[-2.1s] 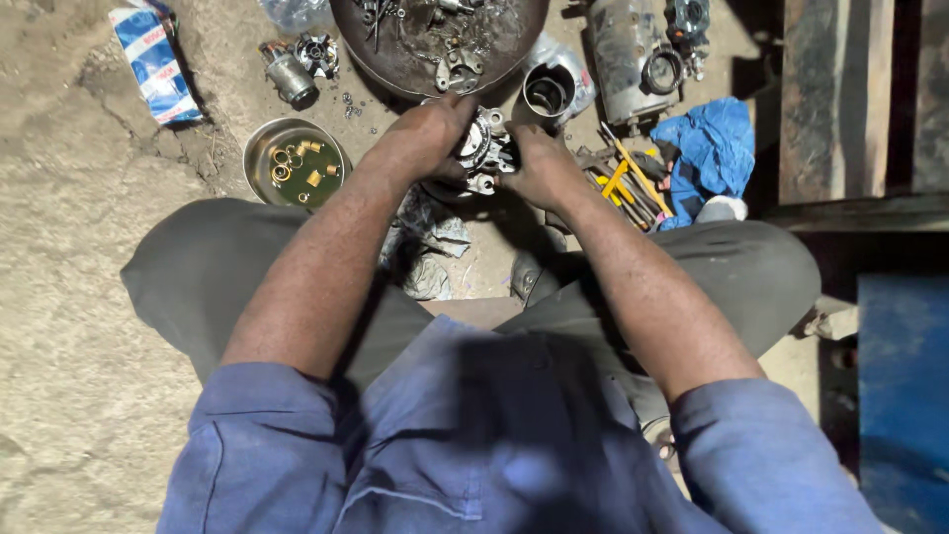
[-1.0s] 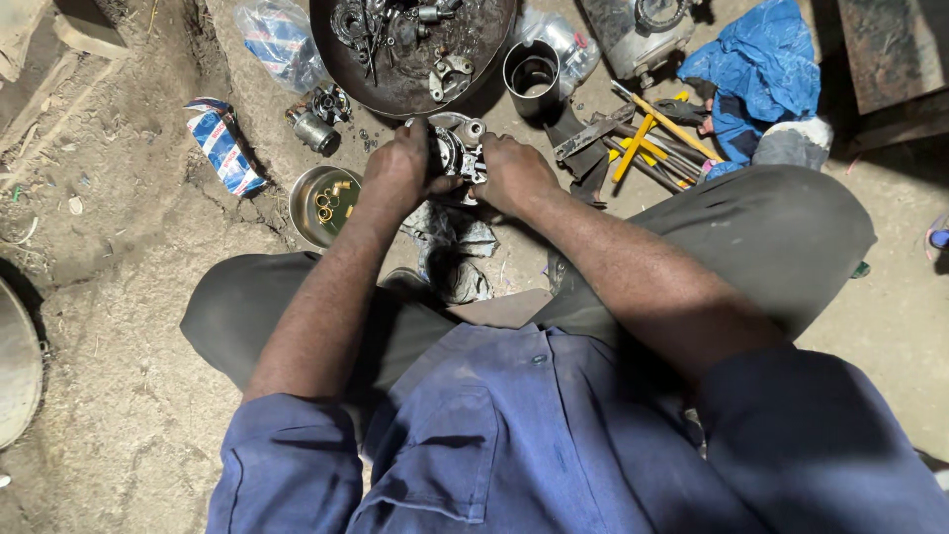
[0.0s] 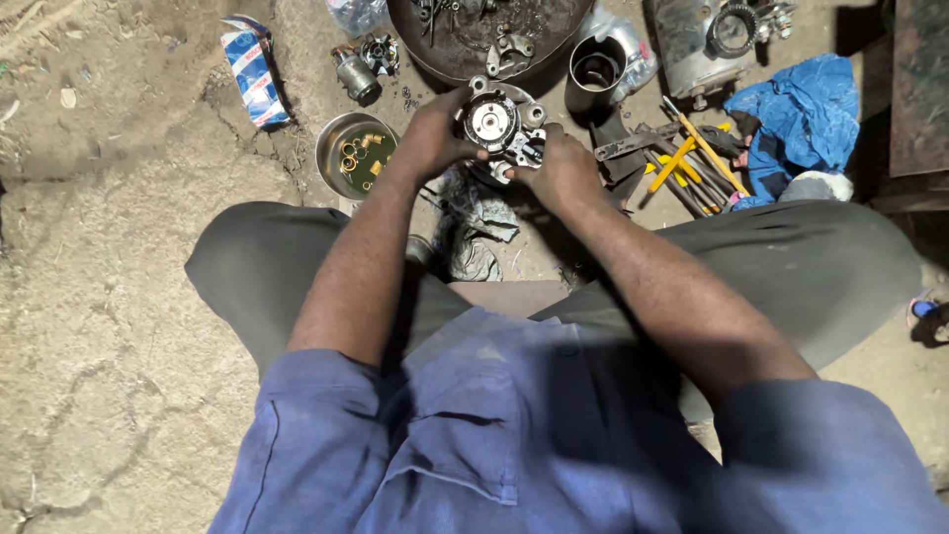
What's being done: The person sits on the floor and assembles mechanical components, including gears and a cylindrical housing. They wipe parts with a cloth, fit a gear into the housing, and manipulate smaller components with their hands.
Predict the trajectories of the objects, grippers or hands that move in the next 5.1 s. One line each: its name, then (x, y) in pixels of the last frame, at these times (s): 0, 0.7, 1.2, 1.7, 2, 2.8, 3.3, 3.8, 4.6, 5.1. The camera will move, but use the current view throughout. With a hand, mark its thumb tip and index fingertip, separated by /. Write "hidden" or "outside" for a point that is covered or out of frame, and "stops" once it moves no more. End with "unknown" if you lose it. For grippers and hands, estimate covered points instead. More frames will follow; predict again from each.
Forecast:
cast metal starter motor housing: (497, 131) (508, 131) (515, 123) (548, 133) (539, 144) (486, 128) (500, 120) (512, 115) (518, 94) outside
left hand: (483, 159)/(467, 85) (471, 142)/(472, 99) (485, 110)/(479, 111) (525, 96)/(521, 91) (537, 146)/(517, 98) (451, 153)/(442, 80) (464, 134)/(448, 65) (478, 125)/(459, 58) (478, 104)/(458, 41) (492, 4)/outside
right hand: (511, 177)/(549, 137) (530, 182)/(560, 126) (498, 164)/(549, 85) (529, 174)/(580, 104) (524, 200)/(573, 120) (518, 173)/(547, 115) (547, 128)/(554, 105) (551, 125)/(557, 100) (547, 110)/(576, 77) (587, 14)/outside

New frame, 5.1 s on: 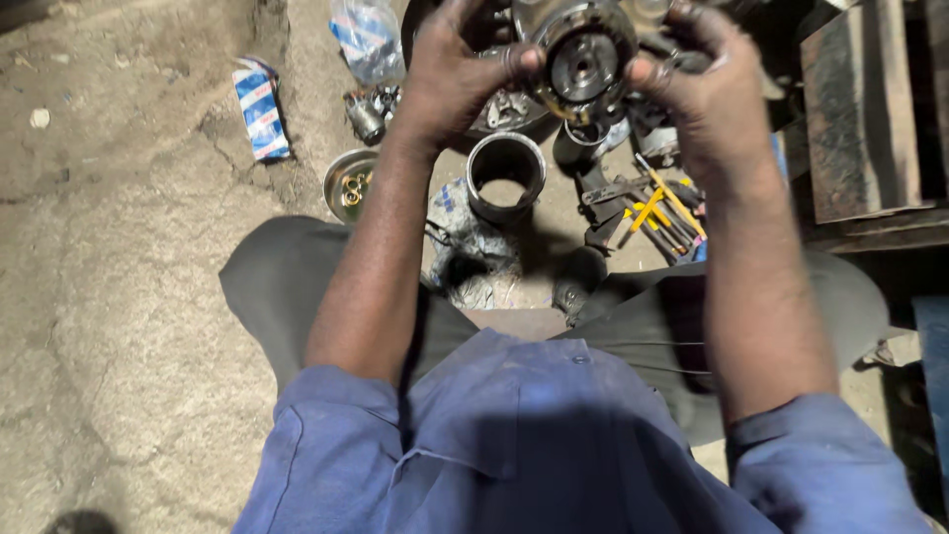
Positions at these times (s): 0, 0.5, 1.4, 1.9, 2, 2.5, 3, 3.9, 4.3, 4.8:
cast metal starter motor housing: (584, 52) outside outside outside outside (529, 117) (506, 176) (509, 168) stops
left hand: (539, 58)/outside outside outside outside outside (492, 90)/(482, 66) (488, 149)/(488, 141) (465, 110)/(453, 99) (417, 65)/(410, 65) (393, 13)/(391, 19)

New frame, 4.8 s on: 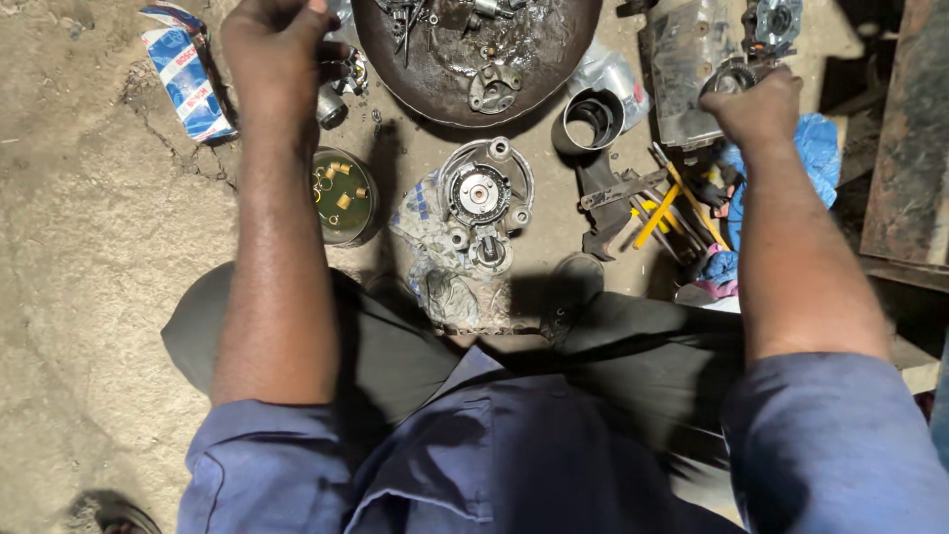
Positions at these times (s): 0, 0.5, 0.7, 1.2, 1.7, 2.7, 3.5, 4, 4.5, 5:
toothed metal ring gear: (731, 82) outside outside outside outside outside outside (344, 43) (437, 178) (400, 246)
small flat metal bracket: (494, 86) (494, 86) (494, 86) (507, 88) (547, 45) (538, 33) stops
left hand: outside (476, 8)/outside outside outside outside outside outside outside (427, 85)/(440, 71) (393, 134)/(435, 141)
right hand: (701, 97)/(770, 71) (493, 28)/outside (463, 36)/outside (518, 96)/(515, 70) (571, 39)/(571, 18) (483, 12)/outside (460, 4)/outside (486, 50)/(485, 5) (511, 134)/(502, 97) (484, 176)/(465, 164)

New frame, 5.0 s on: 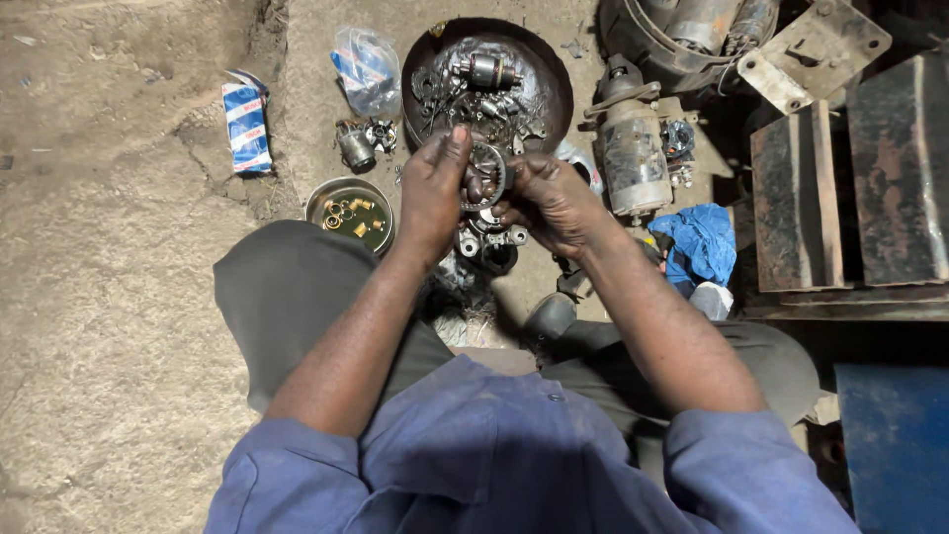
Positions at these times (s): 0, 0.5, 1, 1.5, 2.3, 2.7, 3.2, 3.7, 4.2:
toothed metal ring gear: (480, 175) (485, 181) (499, 203) (493, 213) (489, 213) (491, 216) (488, 221) (487, 230) (487, 233)
left hand: (463, 131)/(481, 151) (458, 148)/(468, 153) (479, 181)/(484, 181) (480, 189)/(475, 188) (480, 190)/(475, 188) (485, 193)/(481, 187) (469, 244)/(478, 190) (465, 245)/(474, 193) (477, 261)/(478, 198)
right hand: (518, 171)/(498, 171) (515, 194)/(519, 162) (478, 232)/(528, 181) (475, 237)/(519, 197) (466, 231)/(517, 208) (466, 235)/(524, 214) (517, 216)/(517, 215) (512, 227)/(515, 227) (510, 232)/(512, 232)

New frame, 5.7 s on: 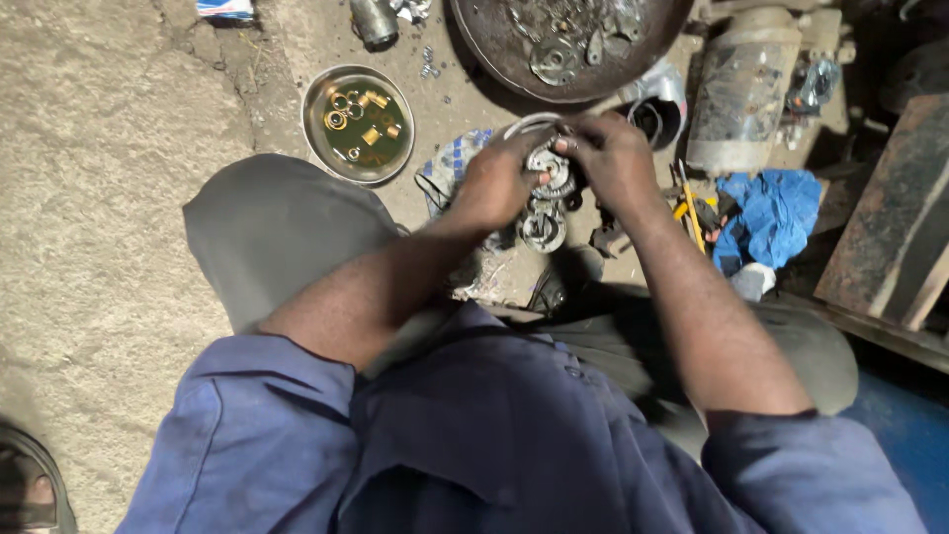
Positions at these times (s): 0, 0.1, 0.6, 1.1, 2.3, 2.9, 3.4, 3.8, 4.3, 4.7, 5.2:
cast metal starter motor housing: (544, 190) (543, 181) (528, 186) (532, 170) (520, 132) (530, 148) (528, 140) (527, 122) (521, 123) (518, 153) (512, 135)
dirty grey and blue rag: (449, 171) (449, 171) (449, 171) (449, 171) (498, 229) (507, 158) (550, 167) (508, 144) (560, 157) (589, 139) (547, 260)
left hand: (547, 180)/(552, 125) (543, 187)/(555, 124) (518, 199)/(541, 132) (524, 190)/(546, 122) (473, 225)/(457, 209) (499, 150)/(488, 118) (492, 165)/(522, 146) (506, 167)/(518, 139) (495, 173)/(535, 139) (525, 92)/(515, 72) (514, 191)/(501, 167)
right hand: (561, 147)/(565, 122) (573, 147)/(579, 123) (573, 176)/(572, 177) (571, 161)/(572, 161) (523, 207)/(527, 216) (504, 208)/(563, 170) (492, 208)/(558, 142) (514, 204)/(558, 134) (509, 208)/(550, 141) (498, 210)/(572, 141) (506, 205)/(570, 139)

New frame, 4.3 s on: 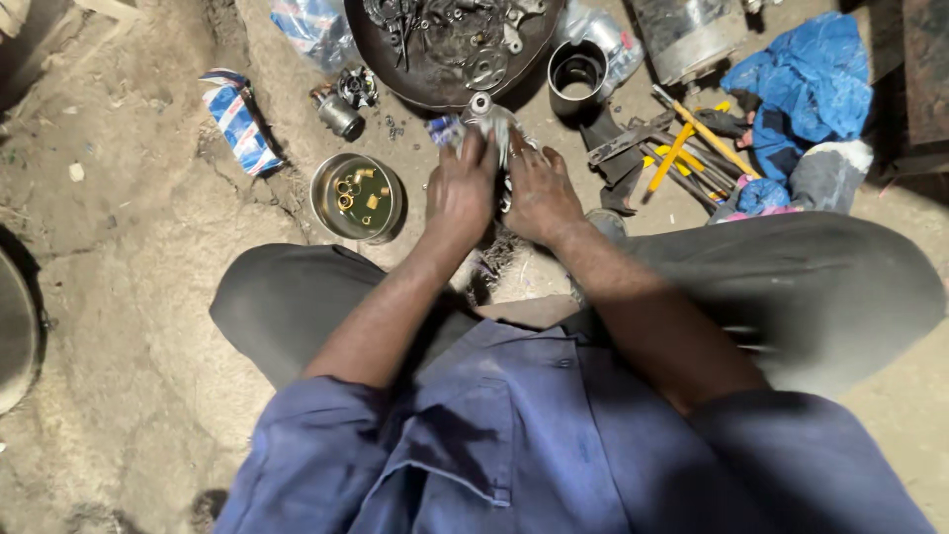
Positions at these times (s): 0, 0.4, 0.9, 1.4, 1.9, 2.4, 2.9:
cast metal starter motor housing: (492, 131) (496, 156) (487, 144) (499, 131) (491, 140) (501, 144) (508, 157)
dirty grey and blue rag: (472, 136) (467, 109) (484, 227) (477, 233) (468, 251) (507, 311) (470, 252)
left hand: (471, 181)/(491, 136) (453, 102)/(445, 93) (490, 188)/(477, 174) (488, 180)/(491, 163) (502, 214)/(482, 198) (511, 253)/(509, 251) (455, 78)/(451, 75)
right hand: (510, 206)/(515, 131) (494, 212)/(522, 120) (502, 204)/(526, 120) (508, 185)/(532, 105) (508, 195)/(538, 106) (513, 206)/(534, 110) (660, 202)/(665, 103)

